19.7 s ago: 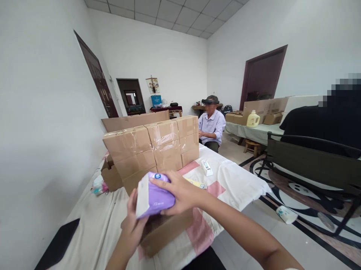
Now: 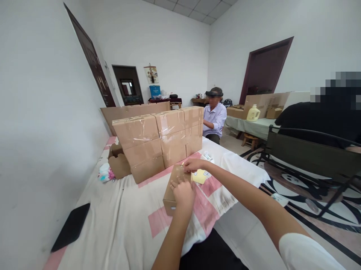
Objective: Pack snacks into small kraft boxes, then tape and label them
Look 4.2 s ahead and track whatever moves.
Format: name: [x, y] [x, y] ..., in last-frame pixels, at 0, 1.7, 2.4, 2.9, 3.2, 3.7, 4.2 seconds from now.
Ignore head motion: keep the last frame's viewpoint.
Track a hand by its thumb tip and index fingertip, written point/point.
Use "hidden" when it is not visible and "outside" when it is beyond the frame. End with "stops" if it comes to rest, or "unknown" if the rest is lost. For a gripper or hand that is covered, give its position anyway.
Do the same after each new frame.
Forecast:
small kraft cardboard box: [177, 187] [178, 186] [170, 184] stops
left hand: [191, 182]/[183, 176] [187, 185]/[184, 177] [238, 245]/[228, 239] unknown

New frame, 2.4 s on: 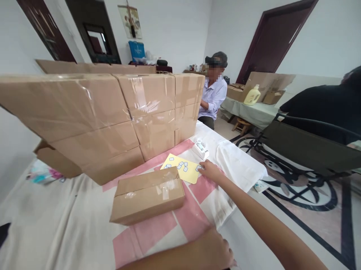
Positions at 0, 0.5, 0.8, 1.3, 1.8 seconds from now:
small blue-edged white label: [199, 167] [199, 167] [201, 167] [201, 172] [204, 173]

